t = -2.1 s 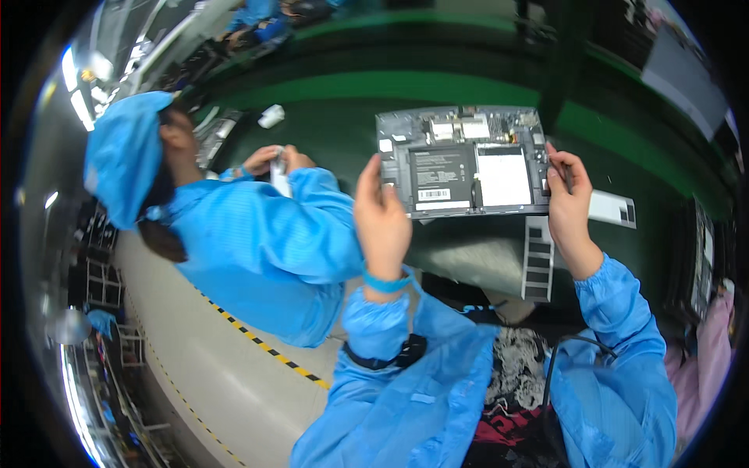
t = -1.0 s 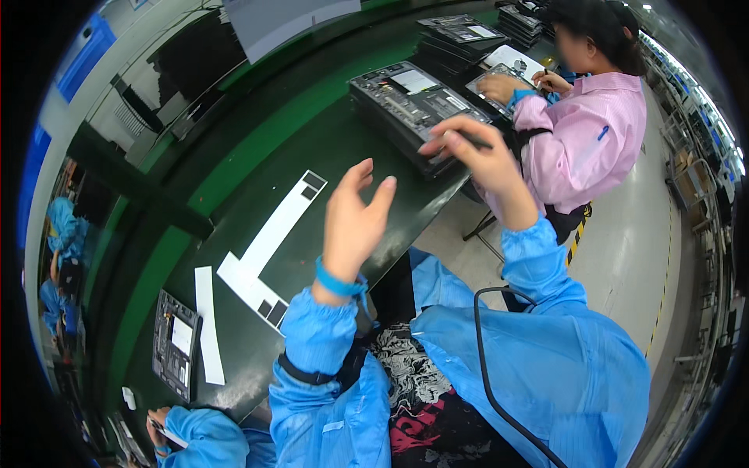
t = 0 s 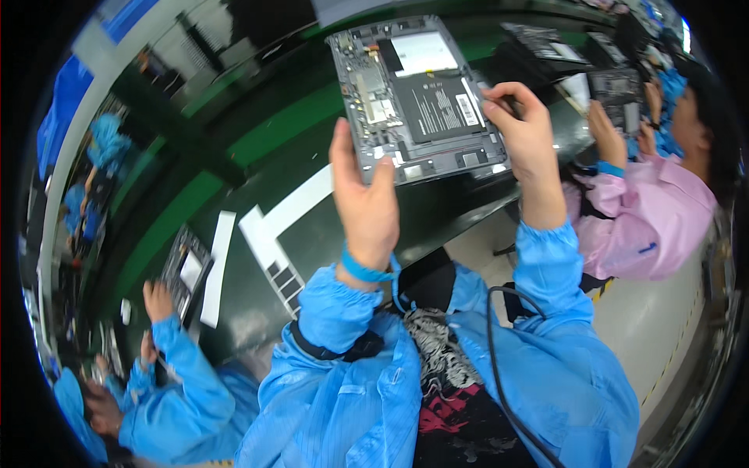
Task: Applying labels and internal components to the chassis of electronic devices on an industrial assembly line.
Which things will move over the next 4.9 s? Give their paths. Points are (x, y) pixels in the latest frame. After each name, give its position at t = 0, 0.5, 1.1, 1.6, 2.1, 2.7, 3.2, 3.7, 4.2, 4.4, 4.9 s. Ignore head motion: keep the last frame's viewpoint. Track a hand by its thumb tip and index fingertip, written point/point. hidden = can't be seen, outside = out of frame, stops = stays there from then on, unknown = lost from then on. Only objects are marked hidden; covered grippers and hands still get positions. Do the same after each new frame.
open gray tablet chassis: (418, 102) (340, 226) (365, 227) (343, 237) stops
black tweezers: hidden hidden (434, 198) (281, 235) (289, 238) (291, 243) (334, 192) (342, 193) (337, 198) (338, 198) (340, 192)
small black sticker: hidden hidden hidden (277, 267) (277, 267) (276, 268) (305, 216) (316, 221) (311, 221) (309, 222) hidden
left hand: (387, 160)/(347, 124) (280, 281)/(266, 244) (287, 290)/(272, 270) (293, 294)/(277, 271) (294, 295)/(278, 275) (297, 296)/(281, 279) (294, 296)/(282, 280) (299, 264)/(290, 244) (310, 264)/(298, 239) (321, 257)/(302, 228) (335, 254)/(309, 222)
right hand: (488, 104)/(488, 96) (396, 152)/(404, 144) (424, 195)/(428, 179) (267, 230)/(274, 232) (278, 240)/(286, 243) (278, 247)/(278, 238) (324, 187)/(325, 188) (334, 185)/(337, 188) (327, 191)/(332, 194) (327, 193)/(333, 194) (332, 187)/(334, 190)

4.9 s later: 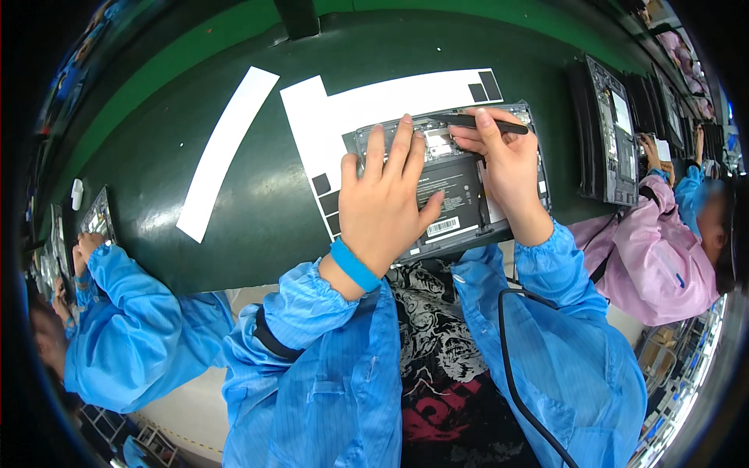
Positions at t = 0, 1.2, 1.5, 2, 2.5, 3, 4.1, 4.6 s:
black tweezers: (480, 123) (372, 153) (384, 153) (560, 128) (542, 121) (536, 128) (544, 123) (510, 72)
small black sticker: (321, 184) (321, 184) (328, 174) (517, 124) (509, 121) (496, 130) hidden hidden
left hand: (433, 193)/(419, 138) (362, 238)/(351, 193) (365, 237)/(353, 191) (388, 220)/(398, 188) (511, 194)/(514, 158) (512, 202)/(519, 170) (519, 189)/(516, 140) (493, 124)/(472, 93)
right hand: (478, 114)/(464, 114) (350, 151)/(351, 139) (362, 149)/(359, 132) (563, 116)/(552, 115) (537, 109)/(528, 113) (533, 117)/(527, 119) (548, 112)/(536, 115) (500, 61)/(496, 73)

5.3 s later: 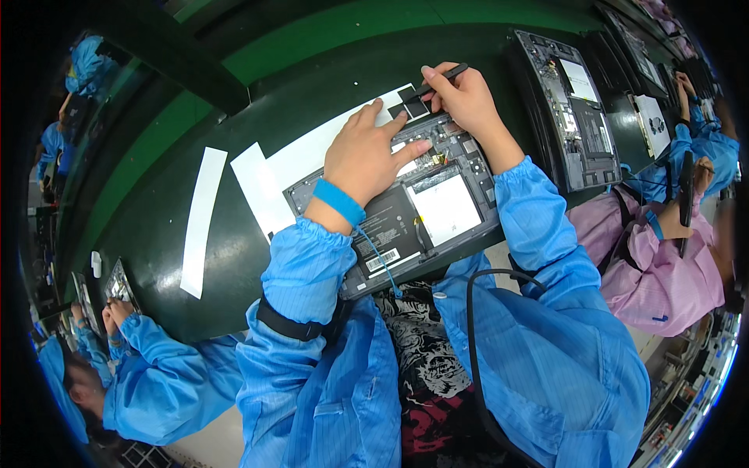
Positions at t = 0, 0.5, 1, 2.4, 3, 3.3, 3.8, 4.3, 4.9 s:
black tweezers: (438, 82) (440, 79) (439, 81) (427, 120) (427, 123) (425, 123) (426, 122) (426, 121) hidden
left hand: (425, 146)/(400, 115) (425, 147)/(402, 115) (428, 146)/(402, 117) (378, 150)/(370, 159) (382, 146)/(365, 158) unknown
right hand: (424, 71)/(426, 87) (427, 68)/(427, 86) (423, 74)/(419, 76) (423, 107)/(415, 114) (416, 116)/(417, 125) (414, 116)/(416, 125) (414, 118)/(415, 125) (417, 111)/(417, 121) (513, 109)/(493, 96)

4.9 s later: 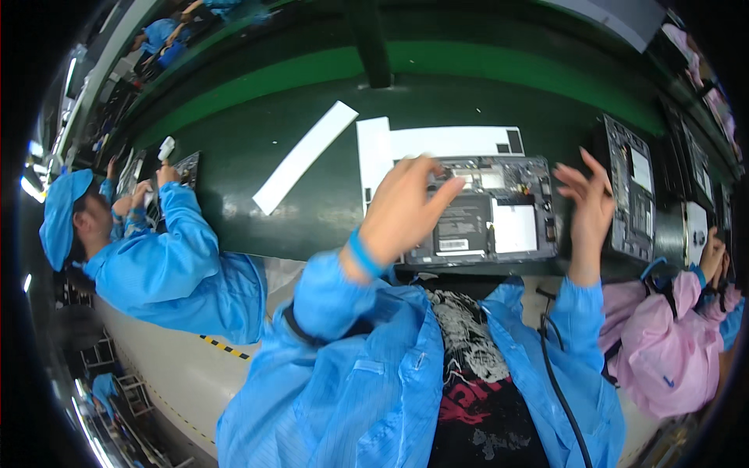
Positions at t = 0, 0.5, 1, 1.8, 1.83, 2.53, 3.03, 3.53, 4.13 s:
open gray tablet chassis: (477, 208) (438, 190) (267, 169) (256, 173) (256, 173) (256, 173) (256, 173) hidden hidden
open gray tablet chassis: (631, 187) (631, 187) (631, 187) (622, 183) (625, 184) (506, 193) (482, 211) stops
white backing strip with black stickers: (454, 140) (454, 140) (454, 140) (454, 140) (454, 140) (454, 140) (454, 140) (467, 113) (441, 95)
left hand: (456, 184)/(432, 173) (372, 223)/(335, 176) (226, 188)/(214, 179) (609, 223)/(593, 184) (610, 227)/(594, 185) (407, 144)/(419, 118) (442, 130)/(436, 110) (474, 103)/(464, 93) (414, 87)/(421, 91)
right hand: (584, 167)/(572, 155) (544, 196)/(548, 178) (297, 162)/(301, 148) (641, 229)/(645, 225) (643, 230)/(646, 228) (620, 225)/(614, 210) (555, 233)/(561, 223) (556, 232)/(556, 226) (555, 233)/(553, 227)

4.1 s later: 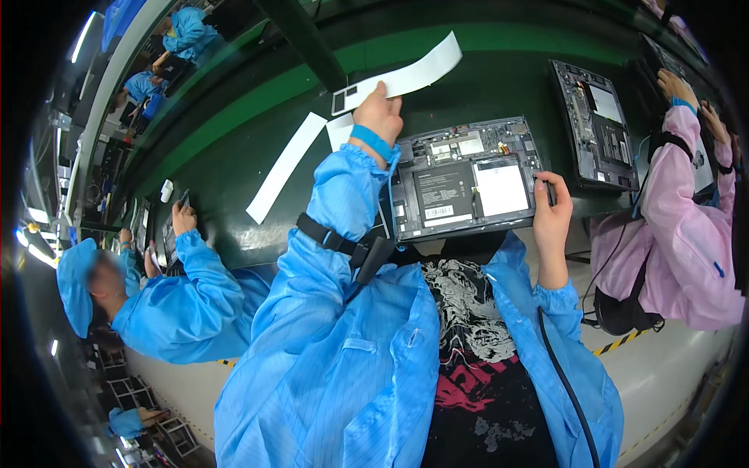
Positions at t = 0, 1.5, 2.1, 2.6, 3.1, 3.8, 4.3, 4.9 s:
open gray tablet chassis: (465, 178) (433, 176) stops
black tweezers: (550, 192) (373, 161) (417, 138) (463, 127) (464, 129) stops
white backing strip with black stickers: (400, 81) (423, 97) stops
small black sticker: hidden (357, 186) (387, 155) (431, 150) stops
left hand: (376, 80)/(384, 82) (372, 207)/(346, 169) (371, 207)/(346, 170) (398, 190)/(385, 159) (414, 185)/(402, 154) (414, 185)/(402, 155) unknown
right hand: (540, 182)/(537, 177) (362, 160)/(369, 163) (406, 129)/(401, 128) (459, 116)/(456, 119) (459, 119)/(457, 126) stops

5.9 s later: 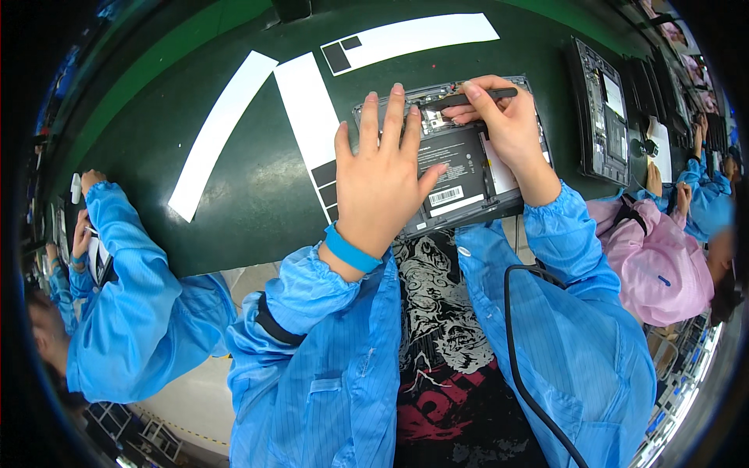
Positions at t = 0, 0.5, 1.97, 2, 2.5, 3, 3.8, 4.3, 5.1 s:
black tweezers: (473, 98) (483, 91) (387, 136) (387, 135) (383, 139) (392, 140) (385, 153) (504, 102) (535, 88)
small black sticker: hidden hidden (340, 167) (340, 167) (340, 167) (340, 167) (340, 168) (438, 92) (492, 95)
left hand: (439, 166)/(417, 114) (431, 162)/(414, 109) (344, 203)/(331, 162) (344, 203)/(331, 161) (346, 204)/(332, 164) (347, 202)/(331, 163) (346, 201)/(330, 160) (325, 193)/(315, 152) (511, 158)/(513, 129)
right hand: (468, 86)/(460, 86) (478, 76)/(464, 81) (364, 134)/(372, 138) (364, 134)/(372, 138) (366, 140)/(364, 134) (374, 139)/(369, 133) (367, 149)/(351, 135) (506, 96)/(499, 78) (540, 76)/(538, 70)

